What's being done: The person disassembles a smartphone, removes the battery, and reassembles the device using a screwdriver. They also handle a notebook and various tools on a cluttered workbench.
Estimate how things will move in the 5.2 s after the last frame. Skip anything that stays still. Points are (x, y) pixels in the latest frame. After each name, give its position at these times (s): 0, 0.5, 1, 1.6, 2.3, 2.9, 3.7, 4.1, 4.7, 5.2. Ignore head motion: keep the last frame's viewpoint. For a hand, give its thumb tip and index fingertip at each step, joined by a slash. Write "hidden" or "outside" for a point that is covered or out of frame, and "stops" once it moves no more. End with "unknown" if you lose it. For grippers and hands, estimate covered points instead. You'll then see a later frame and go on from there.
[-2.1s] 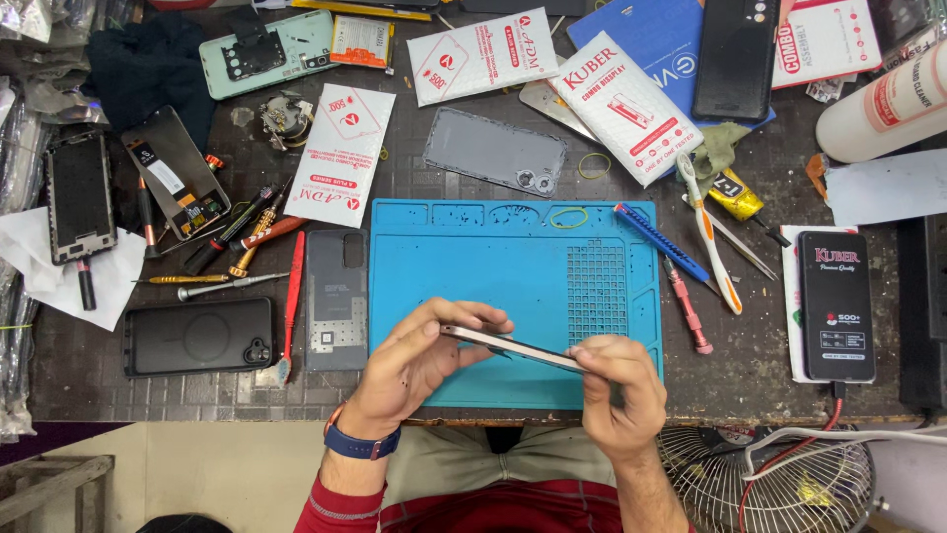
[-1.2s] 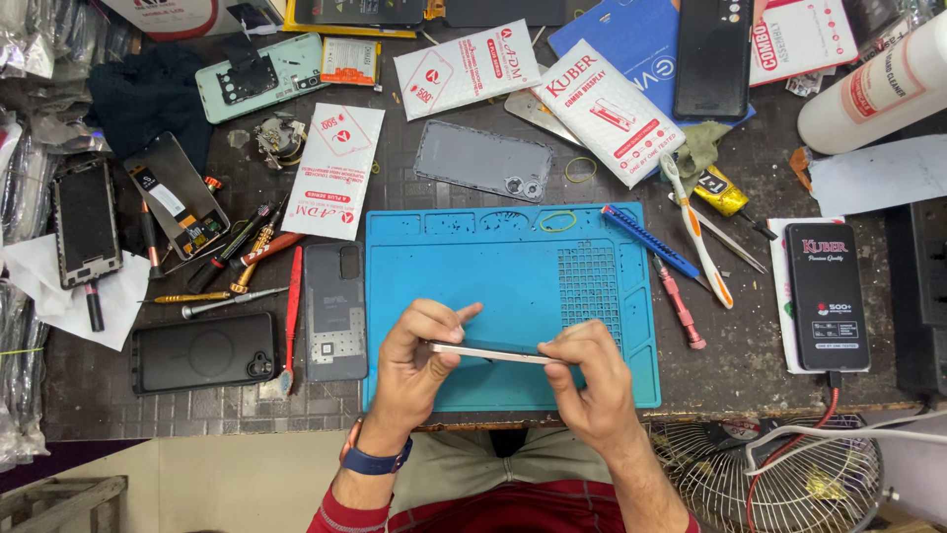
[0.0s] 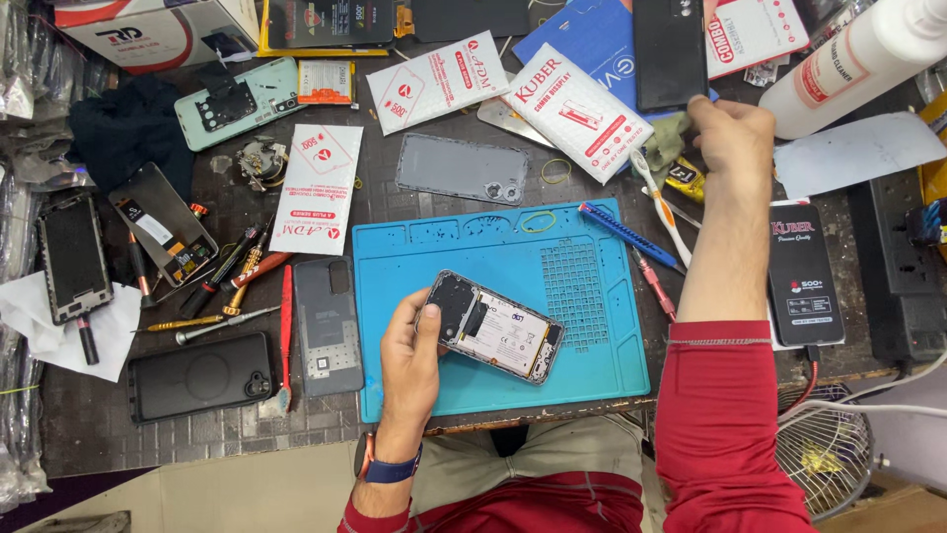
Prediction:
blue EVM notebook: (604, 52) (601, 54) (689, 53) (762, 33) (646, 228) (578, 363) (559, 321) (510, 360) (492, 338) (500, 306)
black phone with rear cameras: (670, 49) (670, 49) (615, 21) (547, 55) stops
left hand: (434, 308)/(444, 291) (428, 310)/(443, 291) (402, 313)/(436, 292) (434, 321)/(417, 286) (446, 326)/(446, 291) (471, 352)/(495, 331) (506, 340)/(434, 258) (426, 420)/(477, 307) (473, 430)/(470, 321) (452, 370)/(468, 333)
right hand: (694, 98)/(693, 116) (688, 97)/(684, 115) (796, 33)/(790, 28) (852, 52)/(852, 27) (757, 183)/(723, 175) (654, 197)/(600, 213) (677, 334)/(636, 280) (622, 327)/(568, 299) (614, 319)/(561, 299) (662, 278)/(610, 248)

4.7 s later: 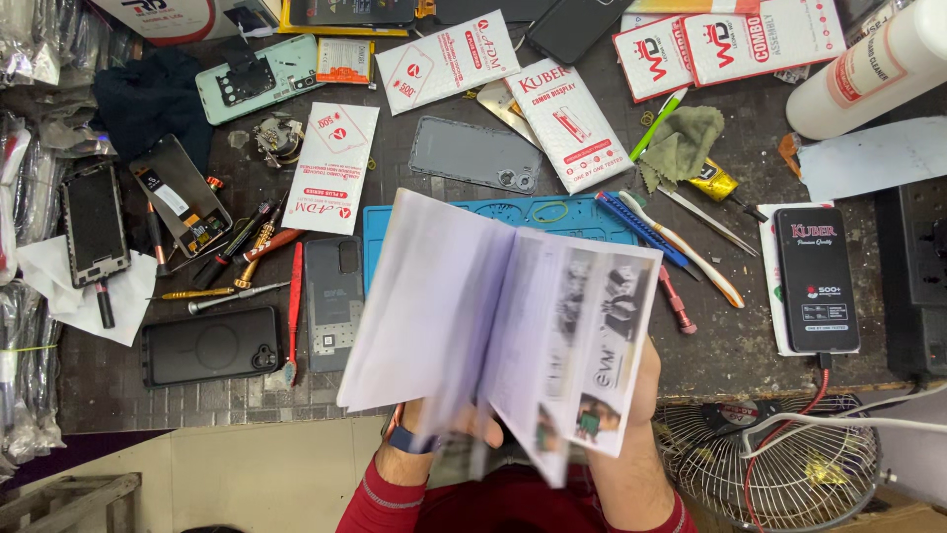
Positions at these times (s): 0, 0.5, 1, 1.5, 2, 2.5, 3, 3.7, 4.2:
blue EVM notebook: (500, 323) (510, 293) (449, 291) (478, 282) (468, 279) (457, 288) (466, 288) (466, 284) (464, 281)
green and white pen: (657, 126) (657, 126) (657, 126) (657, 126) (657, 126) (657, 126) (641, 132) (672, 103) (709, 120)
left hand: (477, 415)/(479, 308) (459, 356)/(477, 320) (399, 310)/(397, 279) (425, 322)/(427, 278) (418, 354)/(421, 286) (390, 293)/(419, 261) (398, 284)/(430, 261) (398, 279)/(429, 257) (399, 278)/(424, 254)
right hand: (626, 312)/(573, 289) (678, 272)/(626, 240) (658, 295)/(629, 272) (663, 309)/(628, 288) (640, 326)/(657, 287) (696, 245)/(712, 228) (653, 125)/(646, 117) (673, 118)/(707, 107) (735, 112)/(790, 57)

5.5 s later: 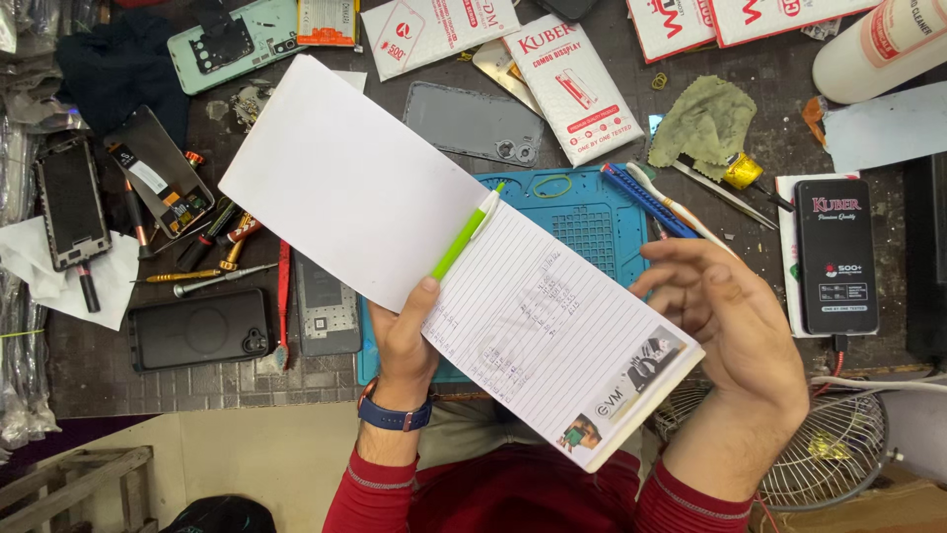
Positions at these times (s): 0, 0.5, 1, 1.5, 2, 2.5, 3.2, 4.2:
blue EVM notebook: (462, 259) (459, 259) (461, 259) (462, 259) (546, 338) (558, 363) outside outside
green and white pen: (466, 234) (470, 235) (471, 237) (471, 236) (502, 230) (539, 223) hidden hidden
left hand: (429, 283)/(418, 243) (437, 286)/(422, 248) (439, 289)/(422, 251) (440, 291)/(427, 254) (378, 342)/(437, 261) (428, 285)/(435, 273) (424, 293)/(424, 288) (454, 293)/(445, 293)
right hand: (719, 262)/(653, 256) (728, 252)/(638, 253) (721, 253)/(638, 252) (713, 254)/(638, 251) (703, 256)/(611, 258) (609, 321)/(586, 286) outside outside

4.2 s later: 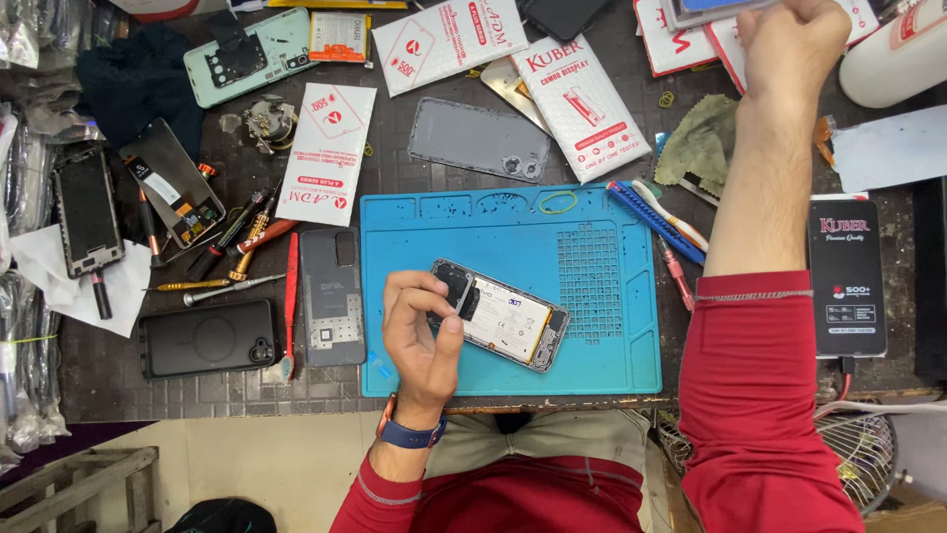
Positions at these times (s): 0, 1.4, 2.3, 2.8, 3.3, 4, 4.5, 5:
opened smartphone with exposed battery: (499, 315) (499, 315) (499, 315) (492, 323) (489, 324) (476, 307) (520, 350) (528, 344)
blue EVM notebook: (718, 7) (723, 42) stops
pink precision screwdriver: (676, 272) (676, 272) (676, 272) (676, 272) (676, 272) (676, 272) (678, 299) (716, 326)
left hand: (458, 315)/(450, 314) (555, 280)/(557, 271) (550, 279)/(551, 268) (457, 278)/(446, 265) (448, 287)/(442, 256) (465, 305)/(464, 263) (518, 341)/(524, 316) (521, 333)/(528, 311)
right hand: (776, 5)/outside (428, 431)/(461, 386) (431, 427)/(467, 377) (495, 367)/(541, 294) (495, 368)/(526, 302) (536, 342)/(564, 299) (677, 307)/(706, 301) (694, 299)/(717, 302)

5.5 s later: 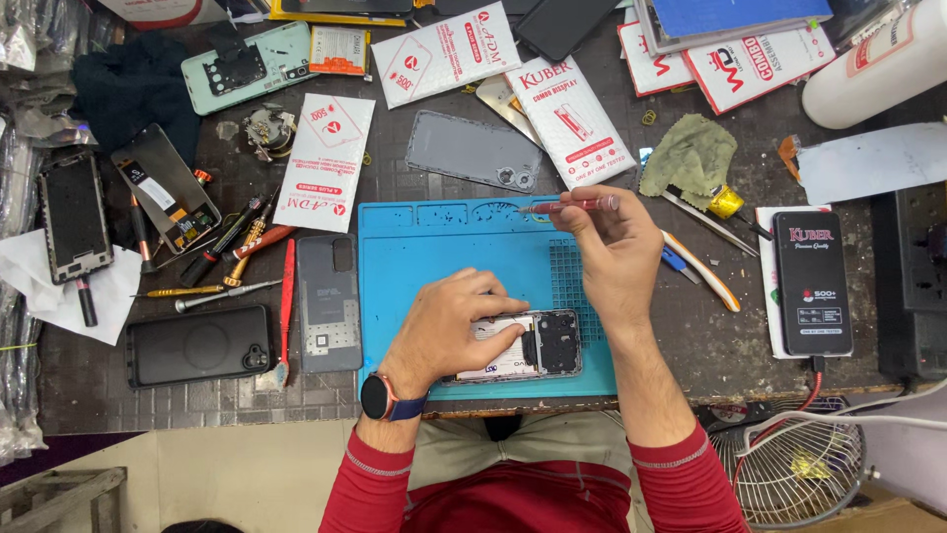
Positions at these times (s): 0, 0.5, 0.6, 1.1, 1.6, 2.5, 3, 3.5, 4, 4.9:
pink precision screwdriver: (574, 206) (580, 206) (603, 213) (646, 310) (643, 309) (644, 310) (644, 309) (642, 311) (588, 320) (599, 300)
left hand: (519, 329)/(522, 310) (520, 326)/(521, 309) (518, 325)/(521, 308) (529, 372)/(517, 307) (525, 386)/(524, 308) stops
right hand: (567, 205)/(572, 197) (583, 203)/(584, 197) (613, 207)/(618, 198) (620, 308)/(682, 285) (615, 310)/(674, 285) (614, 308)/(672, 286) (614, 308)/(672, 286) (611, 311)/(671, 288) (583, 328)/(601, 309) (591, 303)/(630, 301)

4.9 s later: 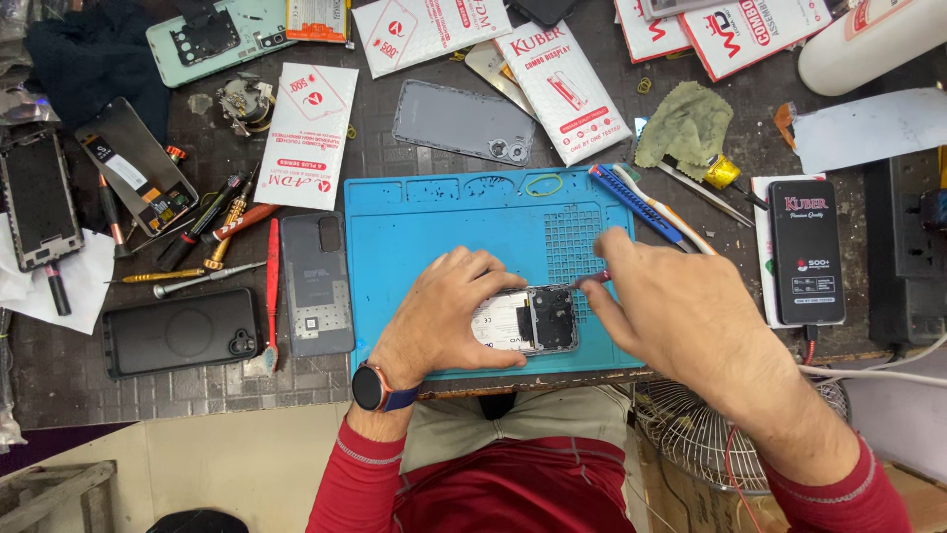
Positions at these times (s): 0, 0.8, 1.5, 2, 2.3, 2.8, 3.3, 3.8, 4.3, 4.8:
pink precision screwdriver: (596, 278) (585, 279) (615, 204) (622, 163) (673, 155) (694, 147) (687, 152) (683, 153) (615, 171) (550, 201)
left hand: (519, 365)/(520, 288) (515, 365)/(521, 290) (512, 353)/(514, 278) (487, 213)/(501, 185) (483, 203)/(491, 193) (486, 181)/(486, 179) (499, 215)/(497, 211) (494, 216)/(483, 218) (464, 213)/(461, 211) (447, 200)/(446, 228)
right hand: (588, 282)/(628, 278) (586, 294)/(608, 266) (601, 209)/(653, 157) (613, 161)/(659, 123) (670, 152)/(718, 130) (691, 143)/(738, 120) (687, 145)/(729, 125) (683, 148)/(724, 128) (588, 176)/(641, 135) (536, 216)/(556, 171)

